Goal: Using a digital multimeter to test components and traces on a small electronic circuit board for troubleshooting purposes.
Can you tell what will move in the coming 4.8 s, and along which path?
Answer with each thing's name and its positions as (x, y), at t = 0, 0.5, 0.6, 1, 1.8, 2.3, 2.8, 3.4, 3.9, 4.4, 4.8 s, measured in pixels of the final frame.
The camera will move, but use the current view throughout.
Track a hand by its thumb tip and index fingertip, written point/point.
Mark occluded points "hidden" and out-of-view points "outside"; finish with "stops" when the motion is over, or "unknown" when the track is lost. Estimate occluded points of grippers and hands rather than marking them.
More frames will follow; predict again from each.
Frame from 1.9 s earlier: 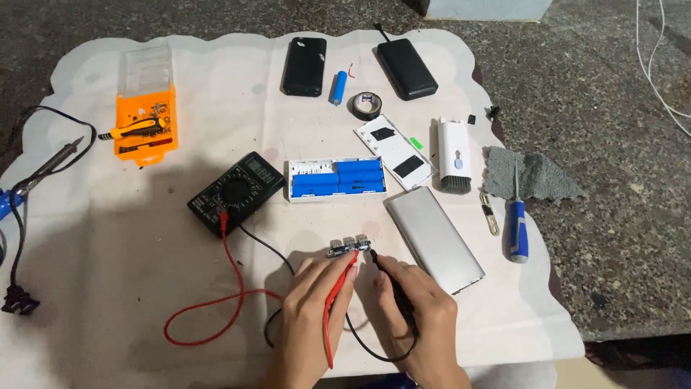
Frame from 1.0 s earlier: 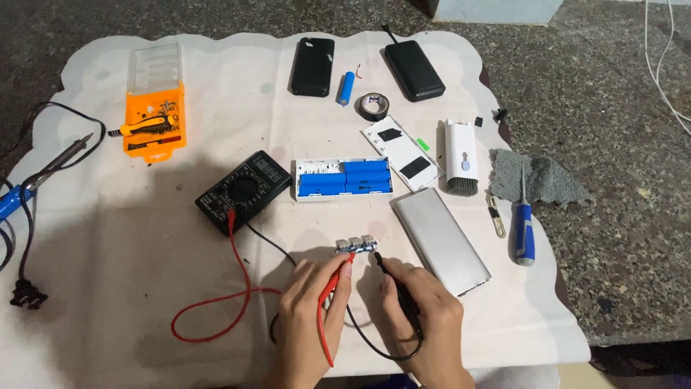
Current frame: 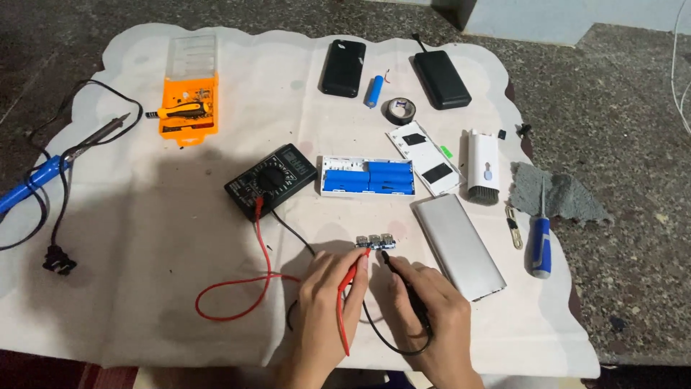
red multimeter probe: (351, 274) (350, 274) (350, 274) (352, 275) (352, 271) (328, 260) stops
black multimeter probe: (408, 289) (405, 289) (404, 290) (405, 290) (420, 284) (418, 287) (396, 274) stops
left hand: (365, 263)/(367, 248) (361, 262)/(365, 249) (363, 264)/(367, 252) (364, 267)/(369, 252) (367, 262)/(370, 246) (343, 256)/(348, 241) stops
right hand: (396, 281)/(389, 259) (392, 282)/(387, 261) (391, 283)/(386, 261) (391, 282)/(386, 259) (411, 275)/(405, 260) (408, 280)/(401, 262) (382, 264)/(372, 250) (381, 263)/(370, 247) stops

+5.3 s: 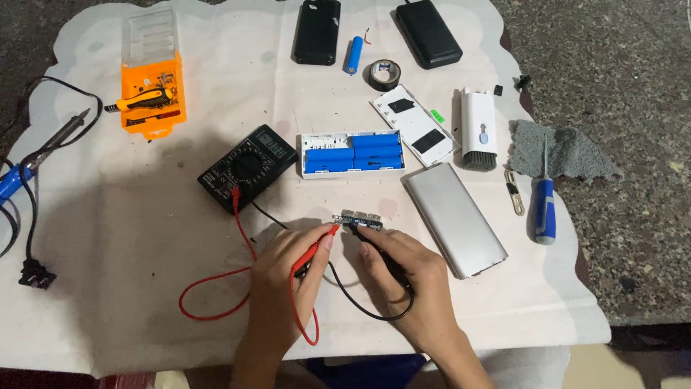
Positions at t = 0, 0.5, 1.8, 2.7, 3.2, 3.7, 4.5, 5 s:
red multimeter probe: (311, 251) (306, 250) (306, 250) (304, 251) (307, 249) (307, 252) (324, 257) (323, 259)

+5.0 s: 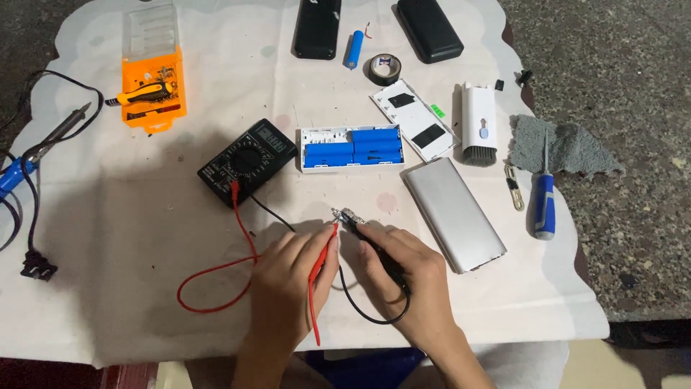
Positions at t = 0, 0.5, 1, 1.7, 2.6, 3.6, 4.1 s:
red multimeter probe: (324, 253) (323, 254) (322, 255) (322, 256) (321, 257) (313, 244) (308, 247)
black multimeter probe: (377, 250) (374, 250) (373, 251) (373, 253) (371, 258) (396, 272) (401, 272)
left hand: (336, 240)/(332, 227) (336, 240)/(332, 223) (336, 244)/(332, 227) (336, 244)/(331, 227) (336, 245)/(331, 226) (327, 233)/(329, 217) (322, 236)/(321, 223)
right hand: (362, 248)/(357, 227) (360, 248)/(355, 227) (357, 248)/(352, 226) (357, 250)/(350, 228) (353, 252)/(349, 230) (384, 265)/(380, 247) (389, 267)/(386, 245)

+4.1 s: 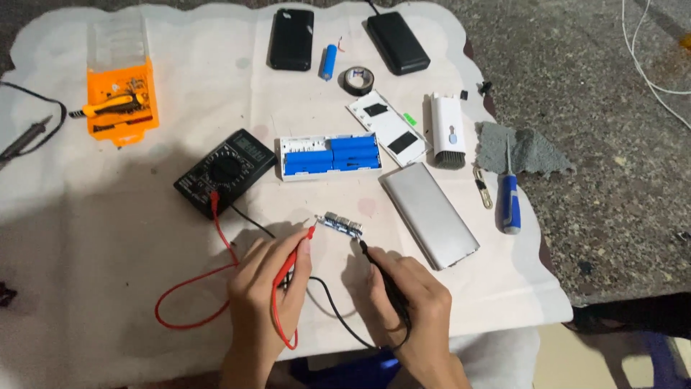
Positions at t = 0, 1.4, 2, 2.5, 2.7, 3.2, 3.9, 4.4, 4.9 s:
red multimeter probe: (293, 257) (308, 259) (332, 259) stops
black multimeter probe: (384, 276) (385, 269) stops
left hand: (306, 245)/(305, 232) (323, 250)/(325, 232) (348, 250)/(351, 230) stops
right hand: (373, 272)/(369, 251) (375, 261)/(370, 242) stops

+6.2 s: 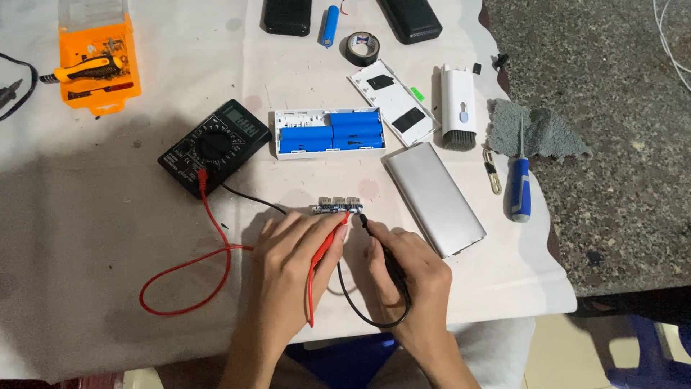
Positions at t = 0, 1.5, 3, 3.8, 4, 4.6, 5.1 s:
red multimeter probe: (327, 242) (328, 240) (308, 242) (315, 241) (315, 238) (307, 239) (303, 236)
left hand: (344, 230)/(346, 214) (344, 232)/(347, 210) (328, 233)/(332, 219) (335, 230)/(339, 218) (334, 229)/(338, 214) (326, 227)/(328, 210) (317, 223)/(321, 210)
right hand: (374, 242)/(367, 226) (376, 241)/(369, 227) (385, 251)/(375, 237) (378, 249)/(372, 235) stops

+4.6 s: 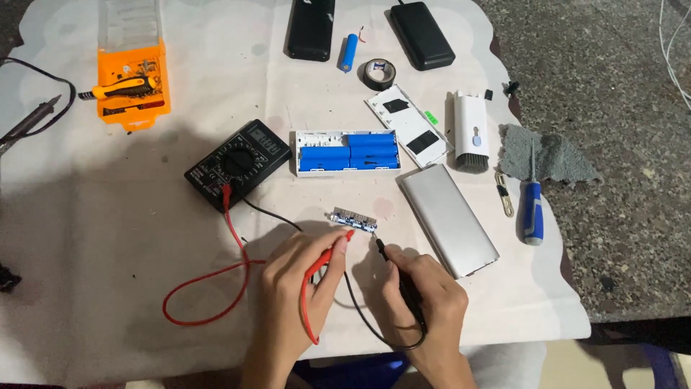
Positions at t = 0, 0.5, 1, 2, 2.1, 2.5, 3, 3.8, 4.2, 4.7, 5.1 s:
red multimeter probe: (325, 257) (321, 254) (322, 252) (322, 252) (323, 252) (313, 248) (331, 230) (328, 258) stops
black multimeter probe: (401, 273) (400, 273) (397, 277) (398, 273) (399, 272) (404, 266) (391, 249) (409, 270) (401, 266) (400, 264) (399, 261)
left hand: (343, 247)/(346, 229) (335, 242)/(339, 230) (337, 243)/(341, 231) (335, 241)/(341, 229) (337, 240)/(341, 229) (329, 237)/(332, 220) (351, 220)/(350, 212) (344, 246)/(346, 232) (343, 250)/(347, 235) (343, 250)/(346, 235) (344, 247)/(344, 230)
right hand: (393, 265)/(387, 254) (393, 267)/(387, 254) (388, 268)/(382, 251) (392, 264)/(385, 248) (393, 263)/(385, 247) (398, 261)/(391, 245) (383, 239)/(372, 226) (396, 261)/(387, 245) (390, 259)/(380, 242) stops

